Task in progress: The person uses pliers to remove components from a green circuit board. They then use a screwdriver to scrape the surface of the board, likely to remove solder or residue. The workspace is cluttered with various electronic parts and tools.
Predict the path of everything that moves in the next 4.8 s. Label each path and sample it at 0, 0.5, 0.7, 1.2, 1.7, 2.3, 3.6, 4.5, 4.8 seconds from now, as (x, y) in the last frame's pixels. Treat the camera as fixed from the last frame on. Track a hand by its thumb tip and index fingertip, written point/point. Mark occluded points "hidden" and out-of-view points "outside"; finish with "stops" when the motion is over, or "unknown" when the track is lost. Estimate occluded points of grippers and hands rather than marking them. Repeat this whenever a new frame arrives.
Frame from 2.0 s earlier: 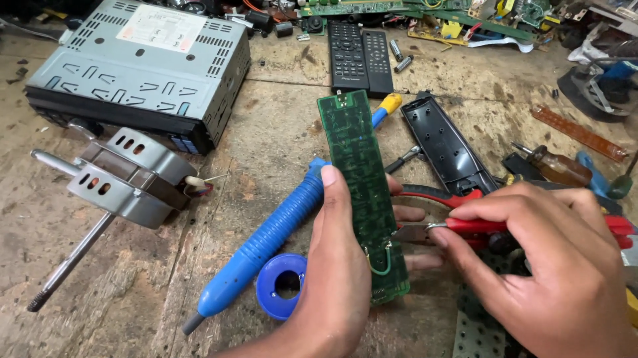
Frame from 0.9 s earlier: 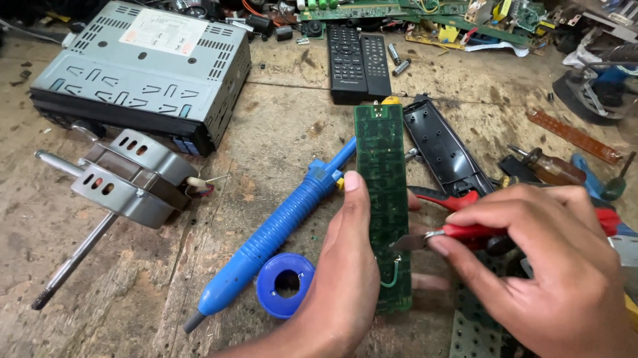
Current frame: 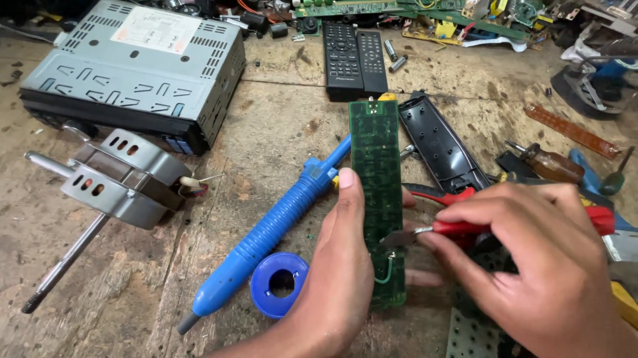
red utility knife: (476, 228) (483, 226) (480, 230) (487, 225) (468, 234) (488, 225) (488, 224) (461, 240) (468, 233)
right hand: (428, 236)/(446, 216) (434, 234)/(451, 219) (437, 236)/(449, 222) (435, 224)/(456, 216) (418, 238)/(439, 223) (437, 228)/(458, 216) (436, 222)/(459, 213) (415, 245)/(431, 226) (420, 239)/(440, 222)

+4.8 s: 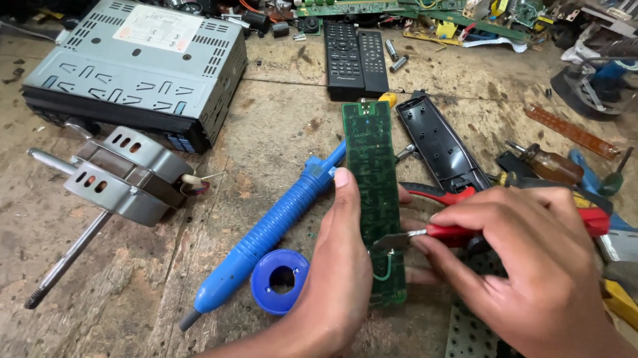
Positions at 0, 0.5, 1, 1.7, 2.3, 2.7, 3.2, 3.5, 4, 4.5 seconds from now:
long green circuit board: (376, 203) (363, 196) (378, 203) (364, 197) (373, 200) (365, 196) (362, 194) (371, 196) (375, 200) (366, 196)
red utility knife: (468, 232) (474, 228) (467, 237) (482, 224) (481, 225) (474, 230) (473, 228) (460, 233) (464, 240) (484, 225)
left hand: (338, 174)/(412, 197) (323, 169)/(399, 189) (339, 175)/(413, 200) (325, 170)/(402, 194) (334, 174)/(411, 194) (326, 173)/(405, 191) (322, 173)/(401, 188) (329, 170)/(408, 194) (334, 175)/(411, 195) (328, 169)/(407, 191)
right hand: (420, 237)/(439, 221) (425, 231)/(446, 219) (417, 242)/(441, 226) (432, 223)/(454, 214) (431, 226)/(454, 212) (422, 233)/(443, 217) (425, 228)/(441, 217) (417, 238)/(436, 220) (413, 245)/(437, 229) (435, 225)/(457, 213)

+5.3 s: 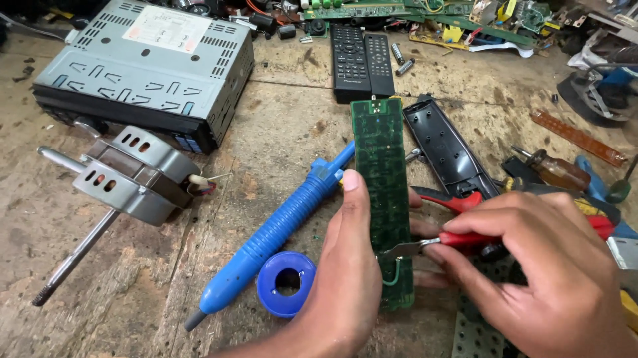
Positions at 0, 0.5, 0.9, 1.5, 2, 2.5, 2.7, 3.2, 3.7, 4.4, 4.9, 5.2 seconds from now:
long green circuit board: (385, 203) (374, 198) (381, 201) (381, 202) (380, 200) (377, 200) (379, 200) (385, 202) (347, 186) (351, 188) (378, 200) (384, 205)
red utility knife: (478, 238) (500, 228) (477, 242) (481, 232) (490, 229) (487, 233) (491, 232) (473, 242) (475, 251) (483, 249) (467, 254) (476, 246)
left hand: (345, 176)/(418, 202) (337, 172)/(416, 195) (342, 177)/(419, 199) (346, 175)/(419, 198) (343, 174)/(416, 200) (342, 172)/(417, 197) (343, 174)/(418, 198) (345, 175)/(421, 200) (304, 179)/(378, 172) (309, 175)/(386, 176) (338, 177)/(416, 197) (346, 177)/(420, 203)
right hand: (431, 245)/(453, 226) (449, 222)/(470, 215) (434, 245)/(454, 227) (432, 234)/(454, 222) (444, 230)/(464, 220) (444, 235)/(461, 221) (447, 235)/(463, 224) (423, 251)/(447, 231) (433, 240)/(453, 226) (434, 246)/(453, 228) (426, 260)/(434, 246) (444, 249)/(447, 239)

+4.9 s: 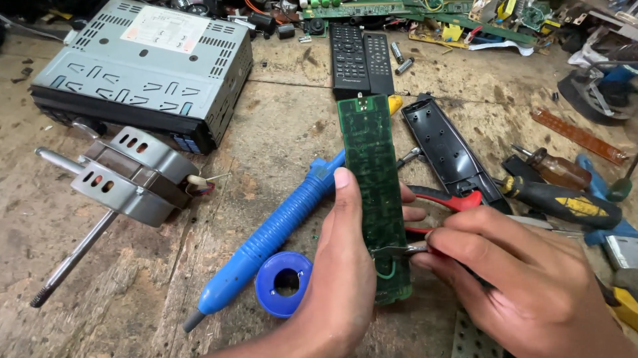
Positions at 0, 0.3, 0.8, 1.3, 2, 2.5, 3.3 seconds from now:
long green circuit board: (376, 199) (382, 204) (379, 201) (361, 194) (382, 202) stops
red utility knife: (466, 254) (474, 245) (476, 241) (485, 238) (458, 259) (460, 261) (552, 206)
left hand: (335, 176)/(414, 196) (343, 176)/(418, 202) (337, 174)/(415, 200) (321, 172)/(400, 184) (340, 179)/(416, 201) (342, 177)/(419, 203) (381, 175)/(380, 194)
right hand: (424, 259)/(433, 246) (442, 248)/(446, 238) (437, 242)/(451, 231) (442, 235)/(459, 224) (421, 262)/(437, 248) (423, 263)/(439, 249) (504, 192)/(530, 195)

